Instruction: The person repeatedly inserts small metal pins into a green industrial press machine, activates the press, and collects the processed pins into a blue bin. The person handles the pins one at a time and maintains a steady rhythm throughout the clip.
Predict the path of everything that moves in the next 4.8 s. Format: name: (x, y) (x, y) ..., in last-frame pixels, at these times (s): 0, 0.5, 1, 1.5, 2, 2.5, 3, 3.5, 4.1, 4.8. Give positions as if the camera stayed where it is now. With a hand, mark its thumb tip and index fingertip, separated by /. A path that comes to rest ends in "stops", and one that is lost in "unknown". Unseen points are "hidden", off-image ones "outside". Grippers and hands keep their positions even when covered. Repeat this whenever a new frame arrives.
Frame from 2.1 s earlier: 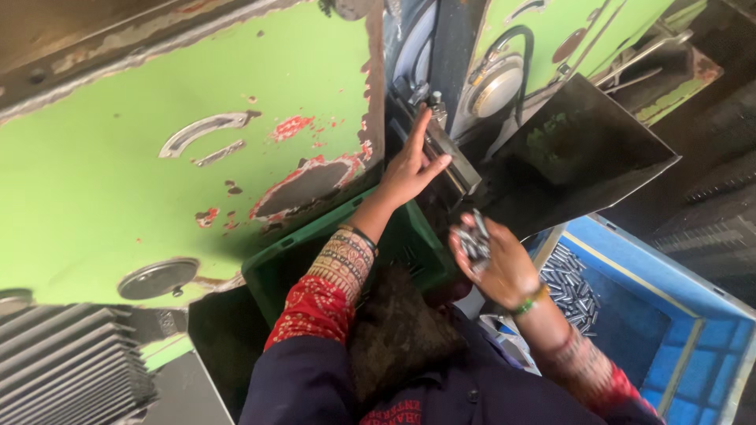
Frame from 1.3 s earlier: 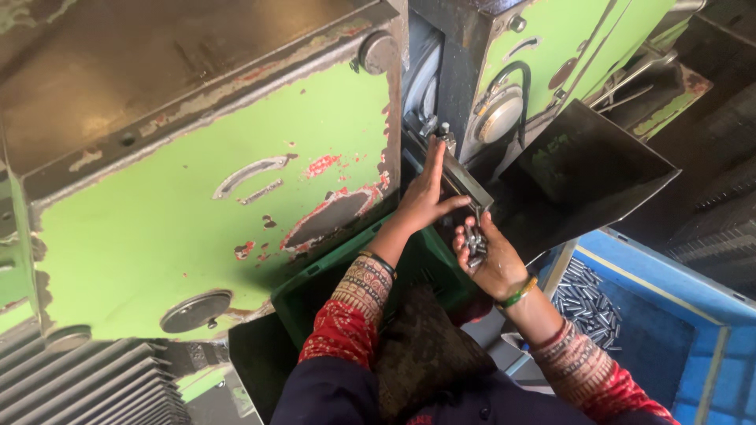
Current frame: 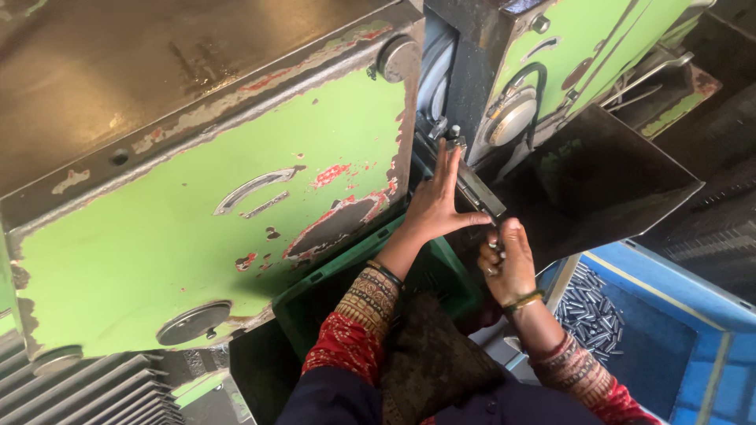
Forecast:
handful of small steel pins: (497, 247) (501, 259) (500, 260) (503, 259) (501, 244) (495, 268) (495, 258) (495, 276) (502, 265) (488, 266)
left hand: (488, 220)/(453, 143) (476, 192)/(454, 144) (485, 210)/(452, 144) (476, 193)/(454, 145) (487, 220)/(454, 145) (481, 202)/(453, 145) (484, 222)/(454, 148) (481, 204)/(456, 147) (471, 189)/(458, 149) (482, 205)/(456, 148)
right hand: (515, 224)/(505, 230) (513, 240)/(505, 230) (505, 236)/(502, 237) (507, 233)/(495, 229) (504, 226)/(496, 210) (501, 251)/(492, 236) (502, 227)/(498, 227) (496, 260)/(485, 242) (498, 249)/(500, 230) (494, 252)/(487, 249)

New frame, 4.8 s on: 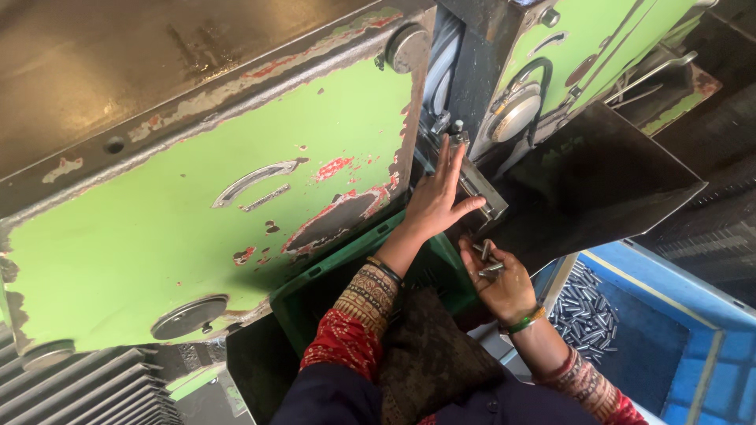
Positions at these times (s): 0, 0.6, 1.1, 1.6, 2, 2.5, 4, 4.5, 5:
handful of small steel pins: (488, 261) (496, 251) (492, 261) (493, 254) (488, 253) (498, 254) (491, 265) (493, 221) (480, 249)
right hand: (493, 247)/(487, 244) (506, 235)/(495, 225) (493, 250)/(485, 228) (500, 224)/(500, 223) (503, 248)/(485, 229) (503, 246)/(494, 228) (495, 243)/(491, 242) (503, 230)/(495, 221) (492, 252)/(478, 239)

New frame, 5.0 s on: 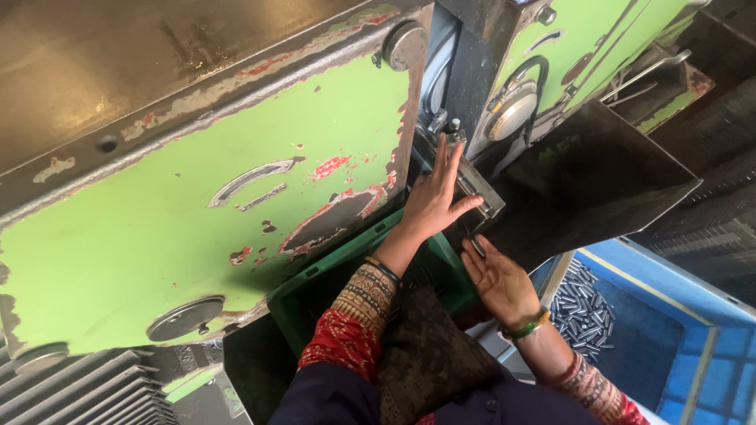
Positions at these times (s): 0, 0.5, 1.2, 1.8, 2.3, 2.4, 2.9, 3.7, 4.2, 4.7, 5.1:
handful of small steel pins: hidden hidden hidden hidden hidden hidden hidden hidden (575, 283) (588, 294) (569, 300)
left hand: (481, 199)/(455, 142) (478, 190)/(457, 139) (472, 201)/(444, 137) (455, 184)/(435, 135) (448, 170)/(433, 131) (447, 168)/(432, 131) (443, 160)/(431, 129) (446, 162)/(435, 131) (447, 165)/(438, 135) (449, 163)/(438, 131) (459, 177)/(442, 135)
right hand: (490, 251)/(476, 238) (494, 221)/(494, 221) (594, 278)/(583, 281) (564, 323)/(601, 291) (530, 337)/(540, 290) (530, 334)/(537, 290) (530, 324)/(535, 290) (542, 294)/(545, 284) (566, 266)/(569, 268) (603, 278)/(597, 272) (582, 286)/(568, 275)

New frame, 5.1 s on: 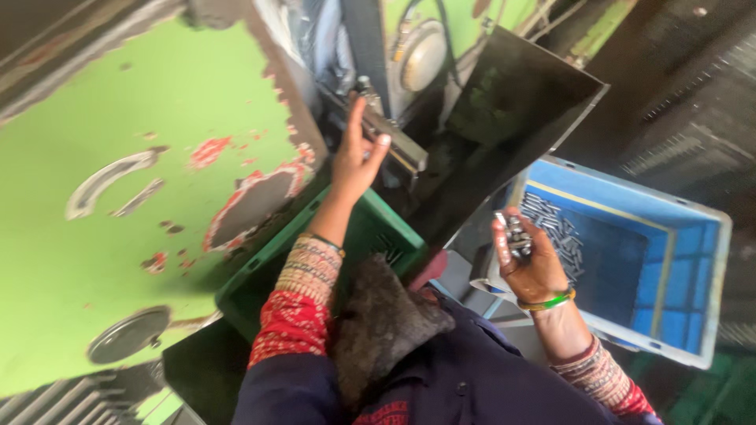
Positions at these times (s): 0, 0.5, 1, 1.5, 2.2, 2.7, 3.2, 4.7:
handful of small steel pins: (516, 236) (434, 209) (424, 206) (432, 204) (430, 202) (431, 215) (429, 208) (431, 205)
left hand: (385, 138)/(359, 99) (396, 154)/(350, 102) (394, 159)/(352, 105) (412, 183)/(358, 103) (412, 181)/(358, 103) (385, 144)/(353, 102) (404, 170)/(353, 102) (398, 152)/(359, 103)
right hand: (526, 219)/(512, 212) (441, 187)/(431, 185) (428, 185)/(419, 184) (438, 181)/(427, 174) (435, 174)/(431, 174) (446, 192)/(425, 190) (437, 186)/(424, 178) (440, 183)/(423, 179)

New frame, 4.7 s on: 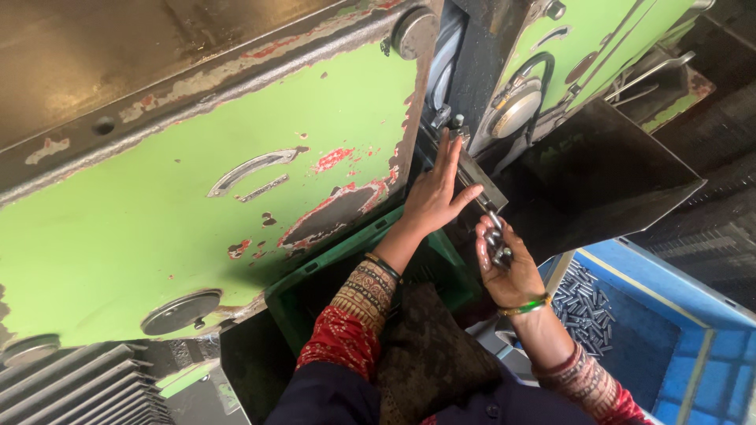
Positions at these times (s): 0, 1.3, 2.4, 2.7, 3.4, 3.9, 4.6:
handful of small steel pins: (497, 246) (485, 253) (485, 255) (492, 255) (487, 246) (492, 259) (482, 245)
left hand: (480, 188)/(454, 135) (485, 205)/(455, 138) (483, 202)/(455, 138) (484, 199)/(455, 138) (487, 212)/(459, 140) (479, 193)/(459, 140) (484, 205)/(458, 141)
right hand: (511, 227)/(495, 219) (496, 240)/(482, 233) (494, 244)/(478, 231) (500, 236)/(491, 227) (503, 215)/(492, 218) (507, 241)/(490, 233) (493, 238)/(486, 235)

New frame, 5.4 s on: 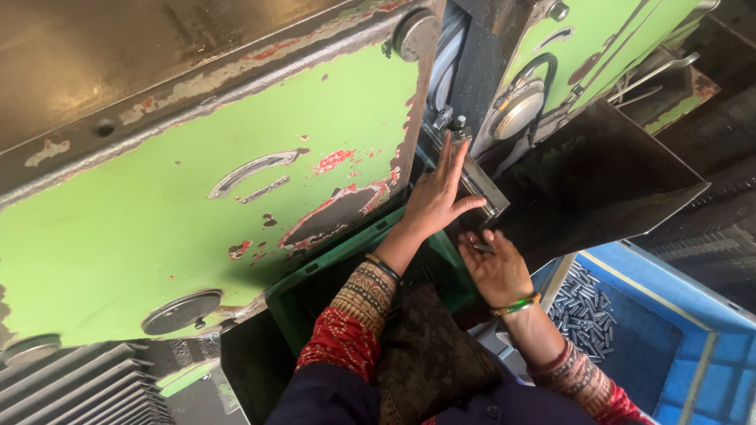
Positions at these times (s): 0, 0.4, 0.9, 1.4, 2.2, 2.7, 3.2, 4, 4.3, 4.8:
handful of small steel pins: (482, 247) (494, 225) (500, 225) hidden hidden hidden hidden hidden hidden hidden
handful of small steel pins: hidden hidden hidden hidden hidden hidden hidden hidden (553, 293) (585, 283)
left hand: (485, 202)/(461, 139) (477, 186)/(464, 140) (473, 182)/(461, 138) (493, 221)/(464, 134) (466, 191)/(446, 129) (457, 179)/(445, 130) (457, 168)/(447, 127) stops
right hand: (497, 231)/(488, 238) (506, 233)/(496, 224) (514, 233)/(500, 220) (498, 214)/(494, 219) (559, 317)/(585, 288) (531, 319)/(542, 282) (528, 329)/(531, 281) (532, 304)/(537, 278) (536, 290)/(540, 280) (607, 266)/(584, 259)

